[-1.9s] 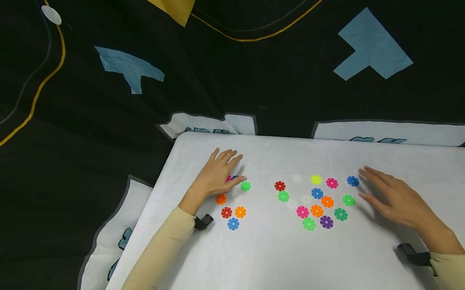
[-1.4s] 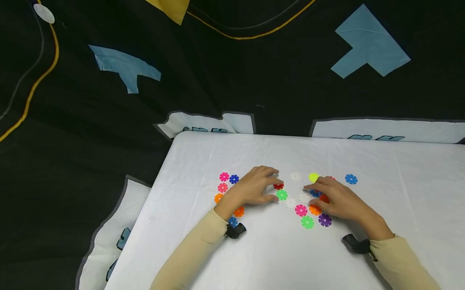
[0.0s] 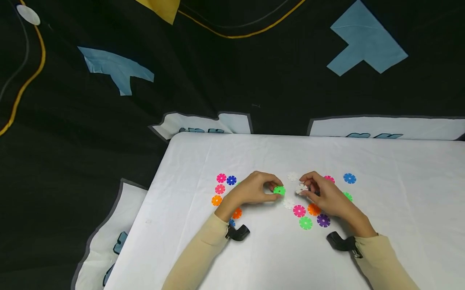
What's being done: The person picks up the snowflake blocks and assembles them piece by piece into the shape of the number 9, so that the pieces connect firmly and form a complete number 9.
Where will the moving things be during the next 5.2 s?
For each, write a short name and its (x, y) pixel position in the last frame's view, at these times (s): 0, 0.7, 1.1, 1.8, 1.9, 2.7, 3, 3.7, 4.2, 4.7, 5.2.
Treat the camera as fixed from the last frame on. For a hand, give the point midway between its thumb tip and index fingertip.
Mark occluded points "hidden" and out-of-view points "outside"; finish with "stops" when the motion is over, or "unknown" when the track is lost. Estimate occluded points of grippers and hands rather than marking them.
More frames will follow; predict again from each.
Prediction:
light green snowflake block: (280, 191) (288, 191) (290, 191) (292, 188) (289, 186) (283, 184) (283, 183) (282, 184) (280, 185) stops
white snowflake block: (302, 188) (299, 187) (301, 188) (301, 185) (297, 182) (292, 182) (292, 181) (292, 184) (290, 187) stops
blue snowflake block: (315, 192) (315, 192) (315, 192) (315, 192) (315, 192) (314, 193) (313, 190) (304, 187) (300, 191) (300, 193) (298, 189)
left hand: (275, 192) (283, 192) (285, 190) (287, 188) (285, 187) (280, 182) (281, 182) (285, 186) stops
right hand: (294, 189) (294, 190) (294, 191) (295, 187) (298, 185) (306, 193) (305, 189) (298, 183) (295, 187) (293, 189) (292, 185)

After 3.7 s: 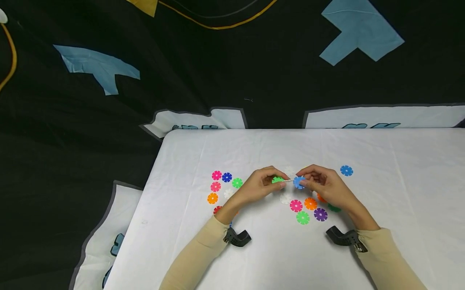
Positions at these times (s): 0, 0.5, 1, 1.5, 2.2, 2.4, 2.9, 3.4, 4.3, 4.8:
light green snowflake block: (278, 180) (276, 181) (275, 184) (273, 182) (268, 183) (269, 183) (270, 184) stops
white snowflake block: (288, 180) (285, 184) (286, 186) (284, 184) (278, 180) (278, 181) (279, 183) (279, 183) (278, 182) hidden
blue snowflake block: (299, 183) (296, 187) (296, 189) (294, 185) (287, 180) (287, 180) (288, 182) (288, 183) (287, 180) (287, 179)
pink snowflake block: (325, 172) (325, 172) (325, 172) (325, 172) (325, 172) (325, 173) (321, 176) (302, 182) (298, 181) (297, 179)
right hand: (294, 179) (290, 183) (289, 185) (288, 181) (313, 172) (317, 172) (315, 177) (298, 184) stops

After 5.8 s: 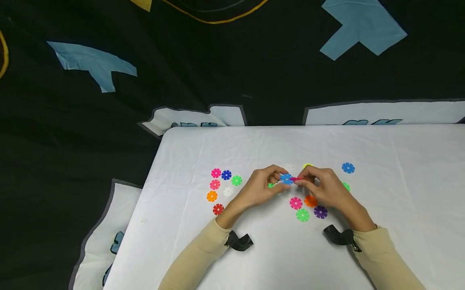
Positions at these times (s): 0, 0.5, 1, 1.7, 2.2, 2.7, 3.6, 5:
light green snowflake block: (271, 185) (268, 183) (265, 181) hidden hidden hidden (266, 205) (265, 205)
white snowflake block: hidden (274, 180) (271, 177) hidden hidden hidden (269, 197) (267, 197)
blue snowflake block: (286, 179) (283, 178) (279, 173) (273, 174) (272, 175) (273, 177) (270, 182) (271, 182)
pink snowflake block: (295, 179) (293, 177) (289, 172) (286, 174) (286, 175) (283, 178) (279, 181) (280, 181)
yellow snowflake block: (307, 166) (308, 169) (302, 170) (296, 173) (295, 174) (293, 179) stops
blue snowflake block: (348, 168) (348, 168) (348, 168) (348, 168) (348, 168) (348, 168) (348, 167) (299, 181)
right hand: (292, 182) (300, 169) (294, 172) (288, 174) (286, 175) (335, 159) (344, 168) (295, 187)

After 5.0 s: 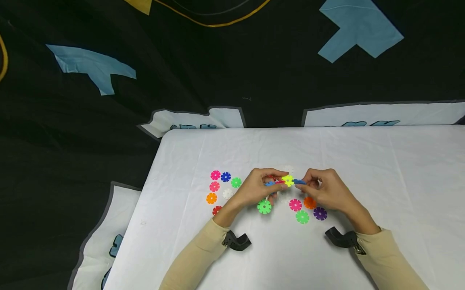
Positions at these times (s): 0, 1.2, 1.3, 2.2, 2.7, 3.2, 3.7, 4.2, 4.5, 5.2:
light green snowflake block: (264, 207) (247, 197) (246, 196) (254, 204) (257, 205) (260, 209) (263, 209) (268, 211) (272, 214) (263, 211)
white snowflake block: (267, 199) (248, 189) (247, 188) (255, 194) (257, 195) (260, 199) (262, 199) (265, 201) (267, 204) (261, 201)
blue snowflake block: (270, 184) (250, 172) (249, 173) (259, 187) (262, 189) (263, 192) (264, 193) (266, 194) (263, 196) (260, 195)
pink snowflake block: (280, 182) hidden hidden hidden hidden hidden hidden hidden (268, 188) hidden
yellow snowflake block: (288, 180) (265, 166) (264, 168) (269, 171) (271, 173) (269, 175) (269, 175) (270, 175) (266, 176) (264, 175)
blue snowflake block: (299, 182) (274, 165) (274, 167) (280, 172) (282, 174) (284, 176) (284, 175) (283, 174) (276, 174) (274, 175)
red snowflake block: hidden (270, 180) (270, 180) (295, 171) (294, 172) (293, 174) (293, 174) (291, 172) (284, 173) (282, 175)
left hand: (282, 181) (264, 167) (263, 168) (271, 173) (272, 175) (274, 178) (275, 177) (274, 177) (271, 172) (270, 171)
right hand: (295, 189) (265, 181) (264, 182) (288, 172) (287, 173) (285, 176) (285, 175) (283, 172) (287, 170) (282, 172)

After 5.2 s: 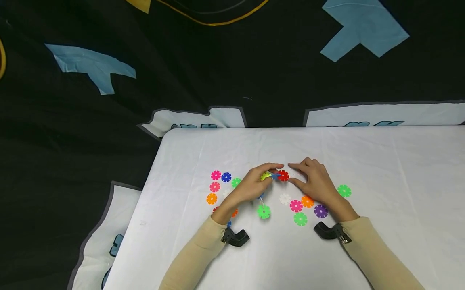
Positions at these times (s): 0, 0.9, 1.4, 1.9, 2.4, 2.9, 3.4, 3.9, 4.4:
light green snowflake block: (264, 212) (271, 212) (272, 214) (280, 218) (269, 218) (272, 219) (275, 219) (276, 219) (279, 220)
white snowflake block: (262, 202) (265, 204) (266, 205) (272, 212) (261, 210) (264, 212) (268, 213) stops
blue snowflake block: (261, 196) (259, 196) (260, 198) (264, 205) (254, 202) (257, 204) (260, 206) stops
pink snowflake block: hidden hidden hidden (265, 196) (255, 194) (257, 195) (260, 197) stops
yellow snowflake block: (265, 176) (261, 174) (262, 175) (263, 180) (257, 184) (260, 189) (262, 191) stops
red snowflake block: (283, 176) (276, 169) (278, 171) (276, 172) (269, 172) (270, 173) (273, 175) stops
white snowflake block: hidden (289, 173) (288, 173) (286, 174) (280, 174) (281, 175) stops
white snowflake block: (286, 198) (286, 198) (286, 198) (286, 198) (286, 198) (291, 189) (294, 177) stops
right hand: (284, 172) (283, 174) (283, 177) (282, 177) (278, 199) (287, 187) (289, 173) stops

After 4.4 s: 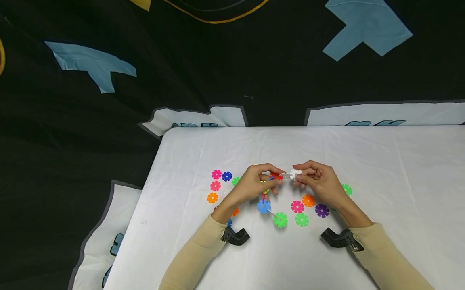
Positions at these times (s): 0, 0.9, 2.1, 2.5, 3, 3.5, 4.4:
light green snowflake block: (280, 220) (291, 228) (285, 218) (286, 219) (286, 216) (286, 221) (288, 223)
white snowflake block: (272, 213) (280, 223) (276, 216) (276, 215) (277, 213) (277, 216) (278, 220)
blue snowflake block: (264, 206) (272, 217) (267, 211) (268, 211) (268, 209) (268, 211) (267, 218)
pink snowflake block: (264, 197) (270, 208) (263, 203) (265, 203) (264, 201) (264, 202) (262, 210)
yellow snowflake block: (265, 191) (272, 200) hidden hidden (265, 196) (263, 197) (258, 200)
blue snowflake block: (271, 179) (274, 187) hidden hidden hidden hidden (261, 192)
red snowflake block: (276, 176) (279, 181) (275, 181) (274, 179) (272, 175) (272, 176) (266, 186)
white snowflake block: (295, 174) (297, 181) (290, 178) (290, 176) (287, 173) (290, 174) (280, 175)
light green snowflake block: (347, 189) (347, 189) (320, 178) (300, 180) (297, 178) (297, 178) (290, 178)
right hand: (289, 173) (314, 173) (318, 178) (299, 183) (294, 182) (295, 184) (294, 200)

